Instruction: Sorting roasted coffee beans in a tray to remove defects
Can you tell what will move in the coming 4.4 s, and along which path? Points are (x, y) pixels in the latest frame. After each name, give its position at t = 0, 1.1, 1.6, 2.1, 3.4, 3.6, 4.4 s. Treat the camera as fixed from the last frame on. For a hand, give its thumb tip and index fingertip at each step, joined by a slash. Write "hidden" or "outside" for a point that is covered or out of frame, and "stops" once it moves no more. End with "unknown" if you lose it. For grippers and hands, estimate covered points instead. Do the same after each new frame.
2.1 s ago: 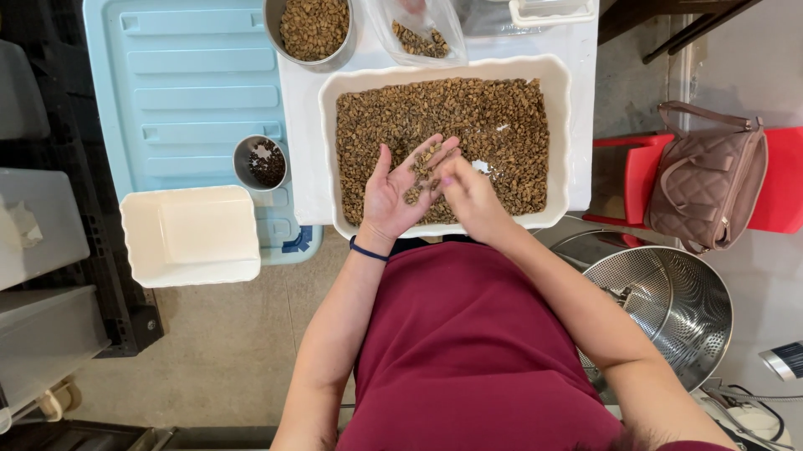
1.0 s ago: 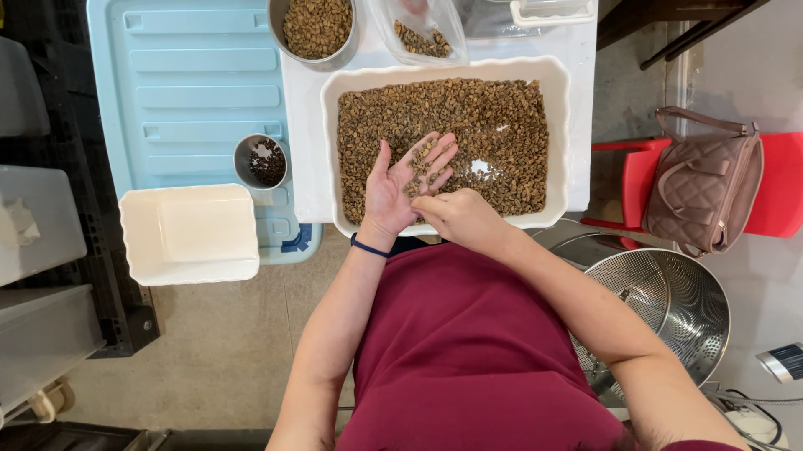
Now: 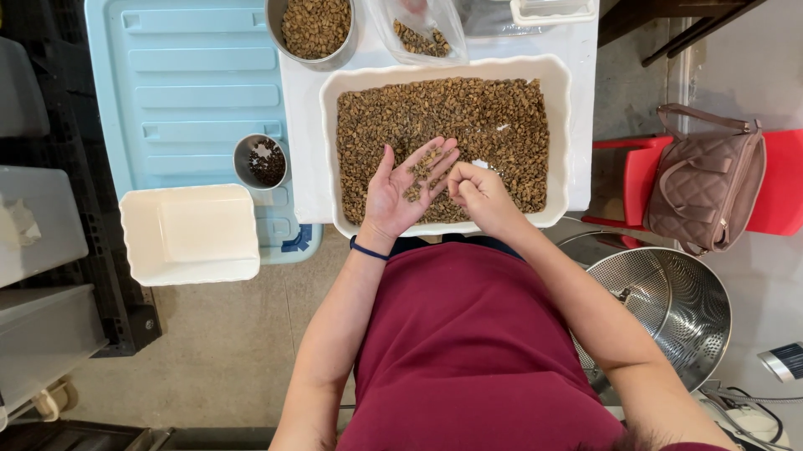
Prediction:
handful of roasted coffee beans: (422, 173) (423, 174) (424, 176) (425, 178) (409, 173) (400, 172) hidden
left hand: (386, 144)/(442, 139) (384, 141)/(443, 139) (388, 145)/(443, 146) (388, 146)/(445, 145) (367, 144)/(428, 139) (356, 143)/(419, 136) (389, 159)/(402, 146)
right hand: (456, 183)/(447, 194) (459, 158)/(452, 157) (450, 157)/(436, 156) (450, 154)/(445, 153) (467, 157)/(455, 166) (460, 148)/(446, 155) (341, 72)/(322, 78)

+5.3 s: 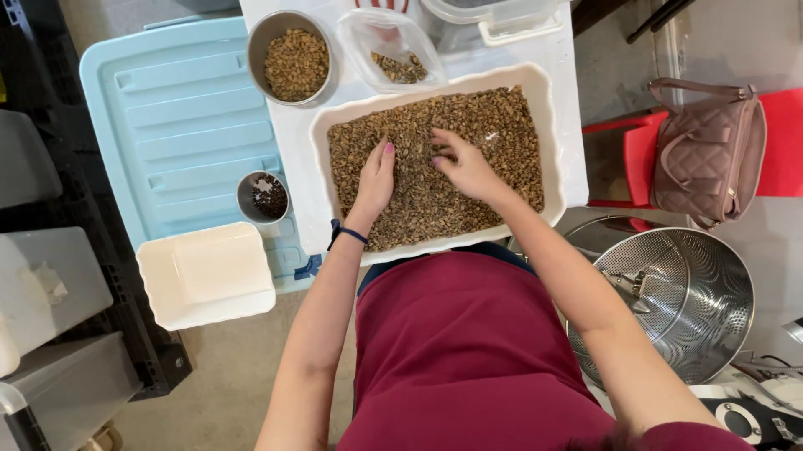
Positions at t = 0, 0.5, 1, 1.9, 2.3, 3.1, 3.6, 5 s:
handful of roasted coffee beans: (413, 153) (416, 172) (416, 182) (411, 178) stops
left hand: (391, 141)/(387, 135) (389, 159)/(408, 147) (384, 169)/(413, 158) (388, 169)/(420, 158) (380, 165)/(417, 155) (380, 166)/(420, 153) (373, 168)/(416, 154) (370, 164)/(417, 152)
right hand: (436, 161)/(430, 128) (431, 180)/(420, 159) (436, 179)/(426, 168) (412, 192)/(411, 190) (434, 182)/(420, 185) (409, 200)/(412, 199) (446, 185)/(436, 192) (456, 174)/(446, 182)

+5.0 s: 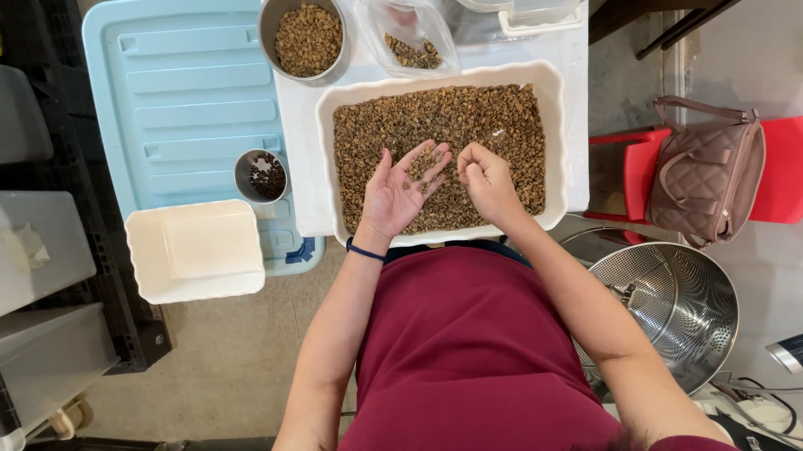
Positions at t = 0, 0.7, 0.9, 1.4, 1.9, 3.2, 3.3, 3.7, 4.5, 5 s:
right hand: (469, 167)/(459, 175) (441, 186)/(430, 184) (425, 195)/(414, 188) (441, 189)/(430, 197) (417, 194)/(408, 191) (446, 191)/(434, 200) (438, 181)/(425, 185) (429, 178)/(424, 174) (458, 177)/(450, 191) (430, 183)/(426, 184)

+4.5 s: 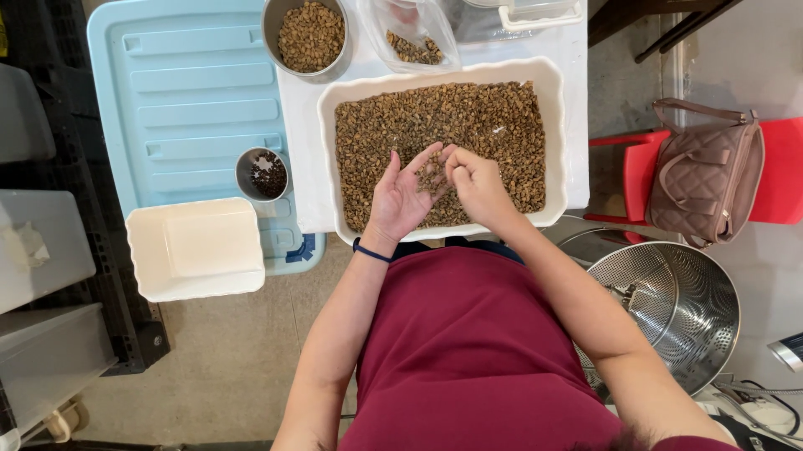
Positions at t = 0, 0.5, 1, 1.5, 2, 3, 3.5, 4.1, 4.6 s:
right hand: (459, 172)/(451, 186) (431, 179)/(427, 179) (452, 182)/(437, 182) (436, 190)/(425, 185) (432, 189)/(426, 183) (426, 193)/(425, 193) (430, 191)/(417, 185) (458, 175)/(452, 180) (457, 167)/(435, 155)

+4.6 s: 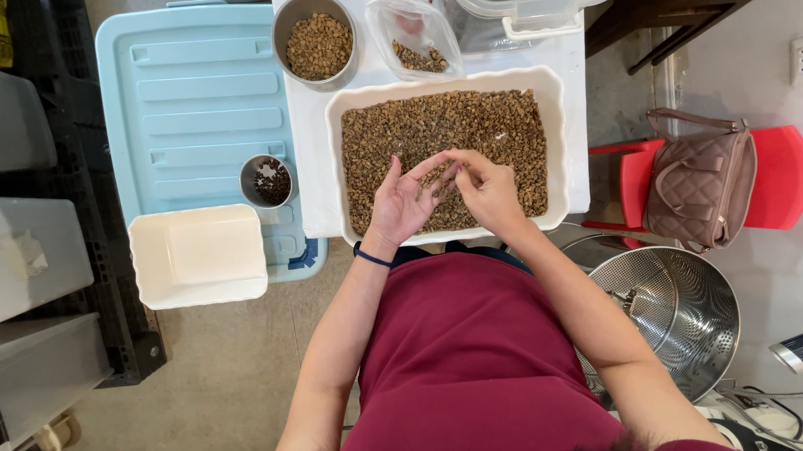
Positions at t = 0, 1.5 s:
handful of roasted coffee beans: (437, 182) (423, 194)
right hand: (463, 170)/(441, 158) (438, 184)/(428, 176)

